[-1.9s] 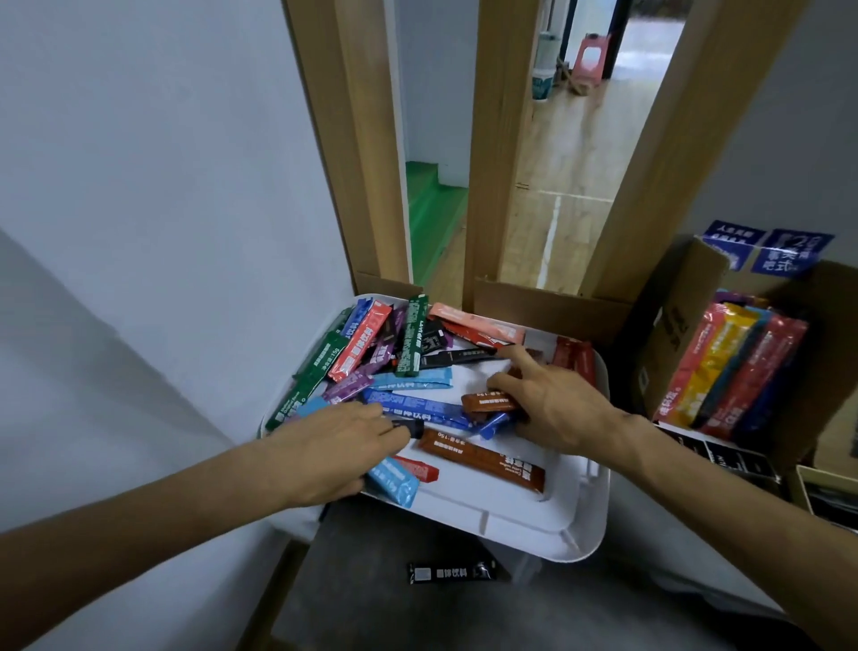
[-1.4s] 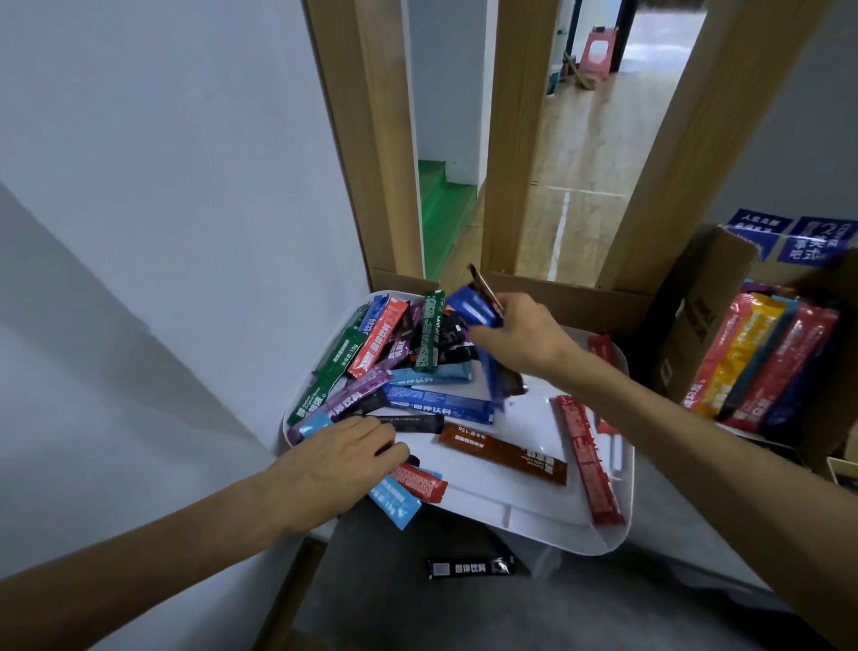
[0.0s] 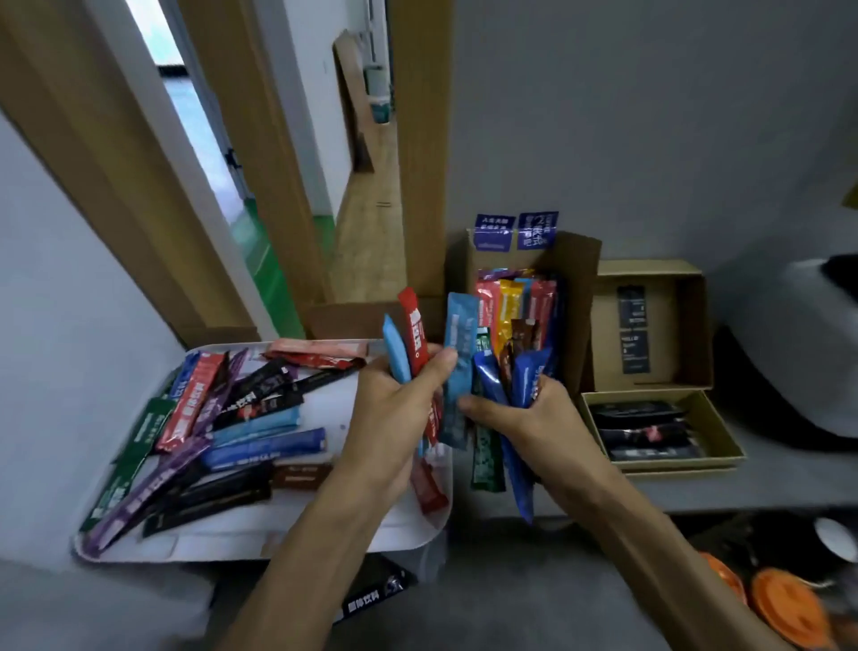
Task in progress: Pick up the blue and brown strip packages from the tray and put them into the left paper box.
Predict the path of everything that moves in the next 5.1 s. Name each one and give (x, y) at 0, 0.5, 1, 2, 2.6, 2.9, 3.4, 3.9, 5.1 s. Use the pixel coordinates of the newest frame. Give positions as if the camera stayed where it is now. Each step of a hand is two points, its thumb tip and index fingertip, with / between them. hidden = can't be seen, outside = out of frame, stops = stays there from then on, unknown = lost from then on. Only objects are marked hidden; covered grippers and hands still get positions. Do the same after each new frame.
red strip package: (418, 356) (604, 354) (645, 349) (762, 291) (685, 269) (707, 284) stops
light blue strip package: (397, 353) (508, 361) (512, 344) (592, 339) (576, 325) (581, 323) (612, 307) (616, 306) (585, 324)
light blue strip package: (459, 368) (659, 369) (657, 389) (701, 329) (715, 337) (708, 336) (646, 342) (643, 354) (696, 349)
green strip package: (487, 454) (632, 452) (627, 469) (646, 416) (655, 425) (652, 428) (603, 440) (610, 446) (635, 439)
dark blue strip package: (496, 409) (653, 433) (649, 455) (671, 403) (684, 411) (679, 412) (627, 424) (632, 428) (661, 425)
dark blue strip package: (528, 376) (680, 379) (684, 397) (712, 363) (729, 373) (724, 373) (664, 369) (660, 372) (700, 382)
brown strip package: (515, 346) (662, 353) (665, 379) (700, 342) (680, 343) (669, 344) (653, 345) (646, 351) hidden
brown strip package: hidden (682, 343) (680, 370) (731, 326) (746, 341) (738, 340) (669, 333) (661, 337) (720, 348)
left hand: (450, 351)/(453, 350) (516, 326)/(530, 327) (524, 333)/(518, 358) (545, 355)/(548, 344) (561, 338)/(554, 328) (564, 333)/(561, 320) (543, 279)/(561, 268) (557, 294)/(541, 297) (533, 329)/(526, 308)
right hand: (465, 399)/(462, 370) (608, 401)/(590, 391) (607, 430)/(589, 410) (637, 372)/(647, 354) (651, 376)/(657, 361) (643, 381)/(650, 362) (584, 388)/(577, 369) (588, 396)/(574, 378) (629, 386)/(638, 367)

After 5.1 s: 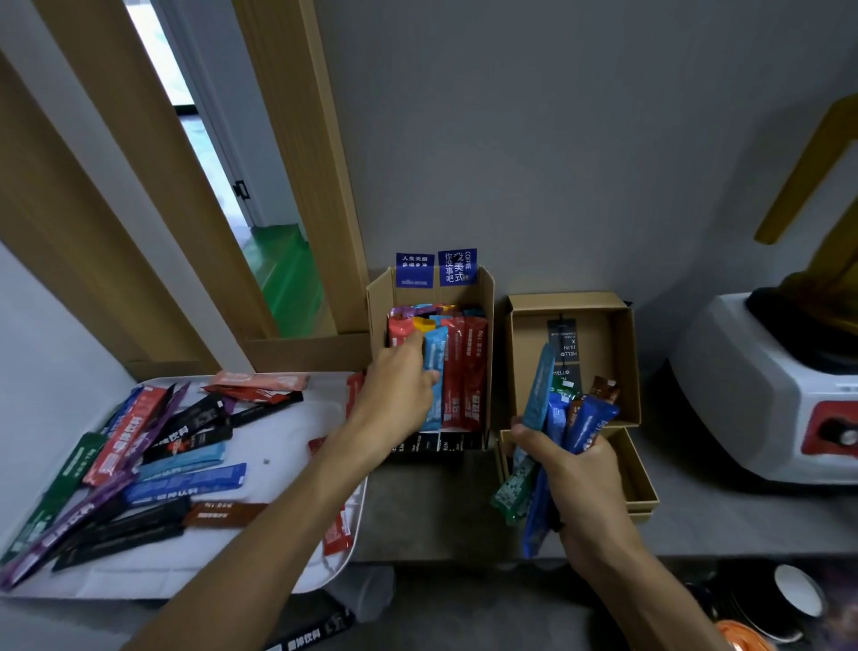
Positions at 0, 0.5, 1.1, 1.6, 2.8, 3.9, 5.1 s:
light blue strip package: (434, 372) (435, 340) (429, 346) stops
light blue strip package: (536, 399) (526, 403) (455, 383) (422, 388) (403, 358) stops
green strip package: (519, 483) (524, 484) (495, 483) (494, 490) (489, 494) (453, 395) (446, 343)
dark blue strip package: (546, 470) (546, 470) (519, 489) (512, 488) (522, 503) (516, 513) (498, 438)
dark blue strip package: (585, 425) (582, 416) (547, 427) (546, 427) (551, 432) (544, 448) (537, 434)
brown strip package: hidden hidden (534, 401) hidden (534, 407) (530, 414) (514, 427)
brown strip package: (603, 391) (582, 381) (549, 389) (551, 390) (549, 397) (545, 405) (539, 387)
left hand: (438, 367)/(435, 345) (455, 407)/(451, 356) (438, 344)/(432, 342) (423, 359)/(435, 338) (461, 365)/(465, 367) (467, 414)/(468, 389) (484, 376)/(490, 393)
right hand: (517, 428)/(528, 409) (506, 430)/(504, 417) (475, 451)/(471, 435) (478, 445)/(480, 438) (465, 458)/(466, 456) (478, 472)/(473, 464) (478, 462)/(492, 431)

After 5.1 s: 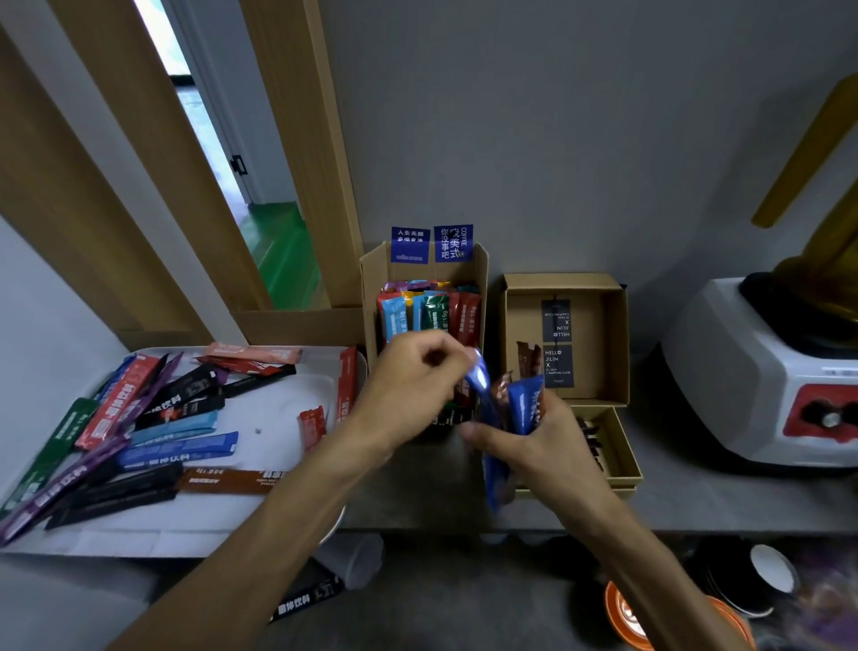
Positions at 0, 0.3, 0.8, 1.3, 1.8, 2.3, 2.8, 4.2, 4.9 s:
dark blue strip package: (485, 409) (461, 373) (445, 370) (448, 362) (457, 345) (447, 346) stops
dark blue strip package: (524, 407) (535, 413) (523, 409) (521, 401) (566, 408) (582, 373) (503, 312) (456, 291) (478, 340)
brown strip package: (503, 400) (518, 510) (516, 505) (510, 502) (541, 497) (526, 457) (438, 398) (405, 360) (386, 343)
brown strip package: (528, 361) (525, 386) (518, 371) (521, 362) (571, 372) (578, 347) (525, 305) (476, 276) (497, 331)
left hand: (474, 349)/(480, 366) (434, 310)/(444, 328) (419, 307)/(431, 336) (453, 364)/(450, 359) (458, 362)/(439, 337) (459, 395)/(449, 373) (411, 432)/(421, 435) (423, 402)/(398, 377) (410, 378)/(395, 373)
right hand: (465, 432)/(481, 403) (469, 432)/(460, 438) (464, 428)/(461, 438) (466, 417)/(463, 418) (512, 417)/(510, 414) (528, 370)/(513, 384) (465, 321)/(466, 335) (432, 310)/(433, 305) (455, 364)/(449, 357)

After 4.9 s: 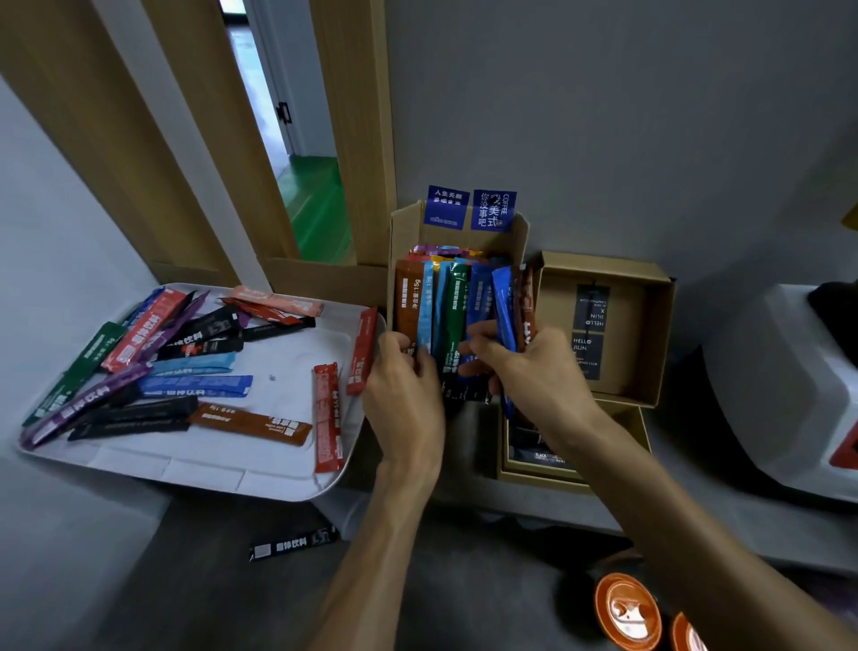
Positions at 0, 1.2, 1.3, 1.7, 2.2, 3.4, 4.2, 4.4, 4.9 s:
dark blue strip package: (505, 315) (416, 340) (414, 341) (403, 329) (405, 321) (432, 273) (443, 298) (442, 299) (441, 316)
brown strip package: (408, 306) (393, 336) (393, 336) (393, 336) (393, 336) hidden hidden hidden hidden
brown strip package: (527, 309) (483, 393) (478, 397) (479, 390) (478, 387) (496, 393) (414, 308) stops
left hand: (428, 346)/(413, 339) (413, 268)/(398, 278) (407, 265)/(395, 277) (379, 265)/(392, 254) (383, 259)/(387, 244) (473, 311)/(465, 324) (389, 246)/(386, 247) (365, 262)/(365, 264) (325, 324)/(325, 329)
right hand: (476, 338)/(472, 329) (433, 367)/(413, 371) (432, 363)/(409, 371) (414, 388)/(427, 366) (414, 375)/(424, 375) (501, 355)/(476, 372) (408, 339)/(416, 333) (405, 343)/(426, 325) (404, 349)/(416, 342)

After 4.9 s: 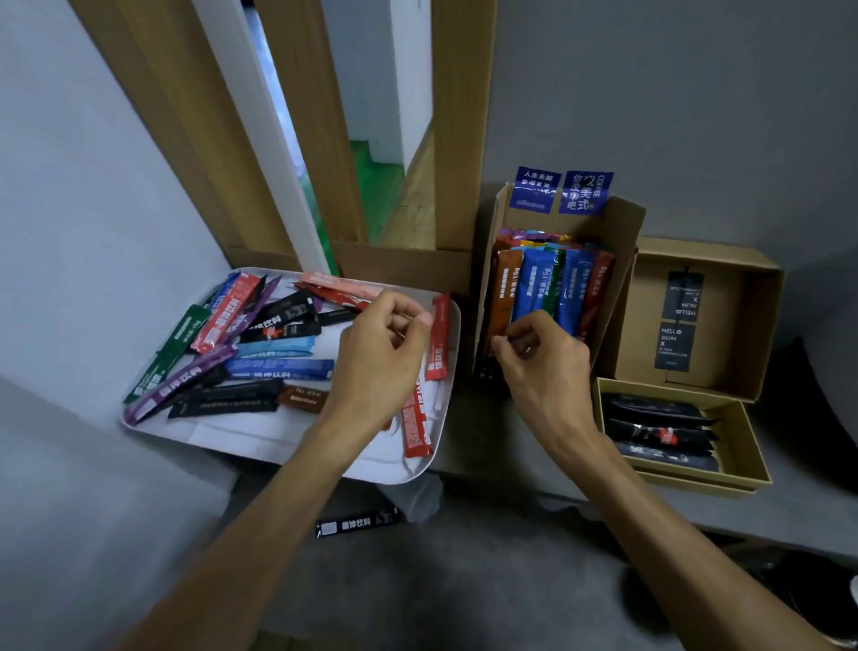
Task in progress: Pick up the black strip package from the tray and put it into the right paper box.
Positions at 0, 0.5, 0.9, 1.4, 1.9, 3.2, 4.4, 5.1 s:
black strip package: hidden hidden hidden hidden hidden hidden (650, 387) (730, 380)
black strip package: (231, 392) (227, 394) (208, 392) (138, 334) (197, 384) (216, 274) (547, 358) (630, 357)
black strip package: (223, 407) (223, 407) (223, 407) (223, 407) (178, 391) (202, 265) (558, 439) (696, 452)
bunch of black strip packages: (283, 318) (283, 318) (283, 318) (299, 325) (279, 322) (329, 301) (753, 396) (846, 392)
left hand: (427, 310)/(428, 315) (219, 408)/(228, 386) (231, 407)/(230, 396) (150, 357)/(146, 346) (205, 399)/(207, 383) (249, 302)/(233, 294) (591, 369)/(585, 366) (662, 360)/(656, 368)
right hand: (498, 336)/(510, 330) (321, 383)/(319, 376) (308, 395)/(312, 386) (345, 323)/(339, 320) (288, 341)/(289, 329) (327, 320)/(333, 314) (691, 406)/(687, 381) (791, 381)/(758, 388)

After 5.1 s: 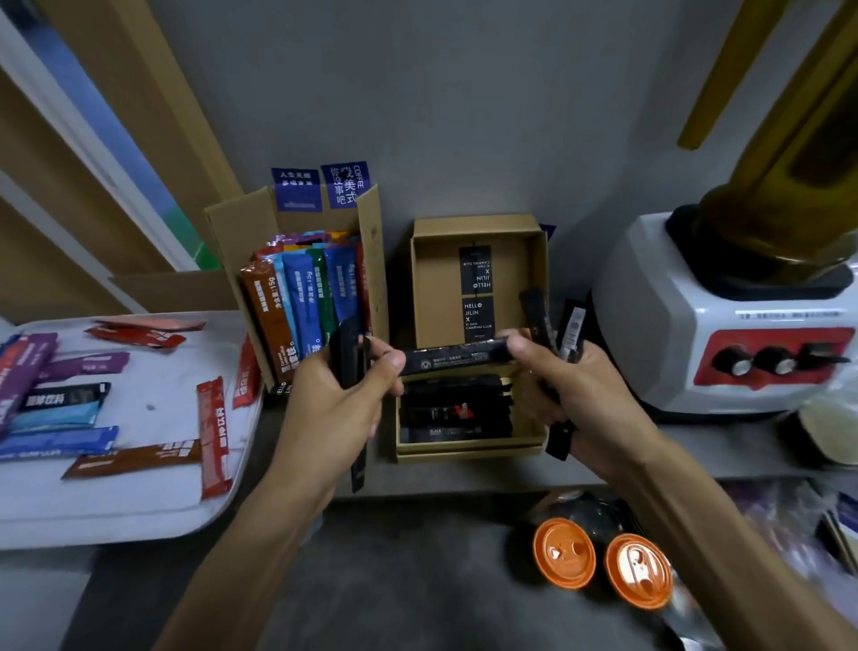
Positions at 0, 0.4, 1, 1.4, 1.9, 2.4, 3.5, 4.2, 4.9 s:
black strip package: (456, 356) (453, 323) (454, 380) (446, 381) hidden hidden hidden hidden hidden
black strip package: (346, 356) (419, 329) (371, 396) (386, 375) (403, 363) (459, 371) (435, 385) (435, 385) hidden
black strip package: (359, 450) (403, 329) (351, 415) (346, 397) (321, 337) (408, 372) (434, 352) (375, 396) (360, 362)
bunch of black strip packages: (558, 345) (504, 276) (515, 340) (499, 341) (497, 361) (536, 344) (543, 337) (487, 328) (476, 373)
left hand: (393, 350)/(393, 357) (455, 345)/(447, 355) (380, 332)/(395, 344) (353, 313)/(389, 318) (363, 313)/(393, 313) (436, 380)/(435, 367) (388, 365)/(396, 354) (430, 409)/(428, 408) (330, 324)/(366, 326)
right hand: (512, 344)/(496, 355) (457, 298)/(459, 290) (501, 362)/(498, 361) (478, 362)/(484, 347) (458, 374)/(456, 395) (502, 362)/(502, 367) (500, 348)/(498, 369) (453, 346)/(455, 356) (435, 381)/(419, 405)

